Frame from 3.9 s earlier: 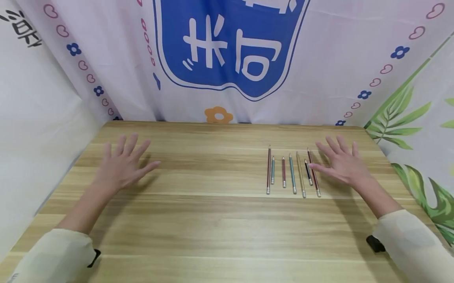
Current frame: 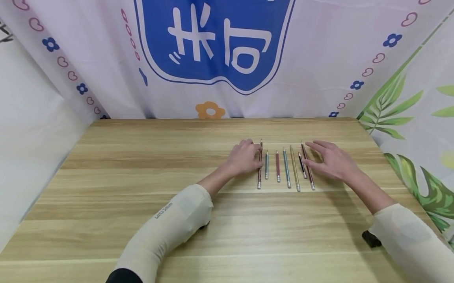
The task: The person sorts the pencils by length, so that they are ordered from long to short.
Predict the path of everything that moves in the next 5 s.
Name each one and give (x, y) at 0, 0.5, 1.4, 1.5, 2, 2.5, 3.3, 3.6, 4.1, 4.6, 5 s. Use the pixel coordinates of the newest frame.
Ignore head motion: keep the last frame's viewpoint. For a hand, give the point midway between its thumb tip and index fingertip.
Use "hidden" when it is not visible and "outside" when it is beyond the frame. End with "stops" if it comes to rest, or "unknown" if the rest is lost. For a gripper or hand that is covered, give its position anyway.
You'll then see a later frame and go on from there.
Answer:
long dark red pencil: (260, 164) (257, 162) (252, 161) (251, 161) (242, 161) (225, 160) (189, 160) (176, 161) (166, 161) (159, 162) (153, 164)
left hand: (257, 157) (255, 158) (250, 159) (249, 159) (241, 157) (223, 155) (188, 153) (174, 154) (165, 156) (157, 157) (153, 159)

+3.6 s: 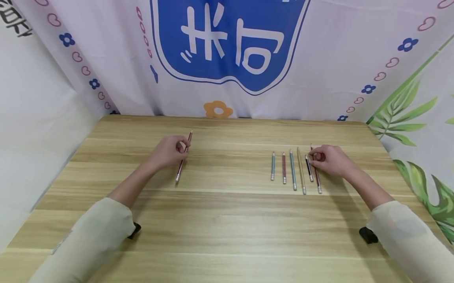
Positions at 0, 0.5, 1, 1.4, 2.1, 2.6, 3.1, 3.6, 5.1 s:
long dark red pencil: (184, 158) (174, 159) (167, 159) (162, 161) (154, 162) (152, 163) (152, 164) (151, 169) (152, 170)
long dark red pencil: (316, 169) (317, 169) (321, 167) (323, 167) (315, 163) (303, 160) (294, 164) (281, 160) (248, 160)
left hand: (182, 151) (173, 153) (166, 154) (162, 155) (153, 159) (151, 159) stops
right hand: (303, 158) (305, 158) (308, 158) (309, 155) (301, 151) (290, 151) (281, 151) (268, 149) (234, 150)

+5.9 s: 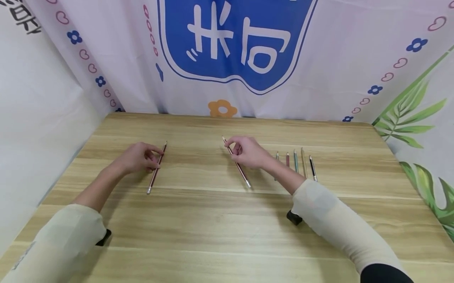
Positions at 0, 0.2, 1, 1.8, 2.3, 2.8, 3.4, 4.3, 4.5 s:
long dark red pencil: (236, 162) (234, 161) (222, 163) (207, 165) (202, 166) (196, 168) (187, 168) (177, 169) (176, 169)
right hand: (224, 151) (221, 152) (210, 153) (196, 155) (191, 156) (186, 157) (177, 158) (168, 159) (167, 158)

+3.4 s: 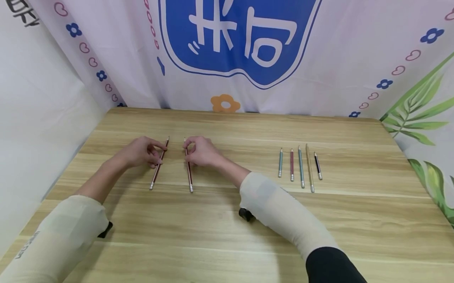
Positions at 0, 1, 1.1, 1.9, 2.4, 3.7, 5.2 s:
long dark red pencil: (189, 165) (179, 166) (178, 165) (170, 165) stops
right hand: (179, 154) (170, 155) (169, 155) (164, 154) (165, 153) (166, 154) (194, 143)

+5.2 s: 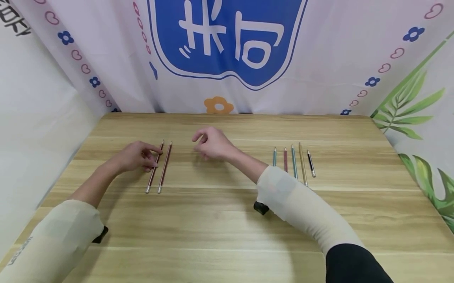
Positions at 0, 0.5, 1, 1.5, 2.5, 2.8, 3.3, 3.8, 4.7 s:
left hand: (154, 160) (154, 159) (156, 156) (162, 155) (166, 156) (167, 157) (175, 153) (194, 151) (230, 152)
right hand: (188, 145) (197, 144) (212, 144) (226, 146) (252, 145) (258, 145) (265, 146) (272, 148) (285, 147)

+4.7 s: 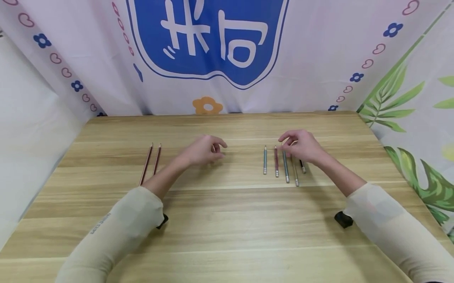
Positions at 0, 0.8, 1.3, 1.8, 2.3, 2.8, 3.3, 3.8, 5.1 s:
long yellow pencil: (294, 164) (294, 164) (294, 164) (294, 164) (294, 164) (294, 164) (293, 163) (292, 163) (284, 158)
left hand: (219, 152) (242, 154) (264, 157) (281, 157) (289, 156) (289, 161) (293, 163) (290, 158) (285, 152)
right hand: (274, 145) (283, 147) (290, 146) (296, 143) (299, 141) (299, 140) (298, 140) (298, 140) (294, 144)

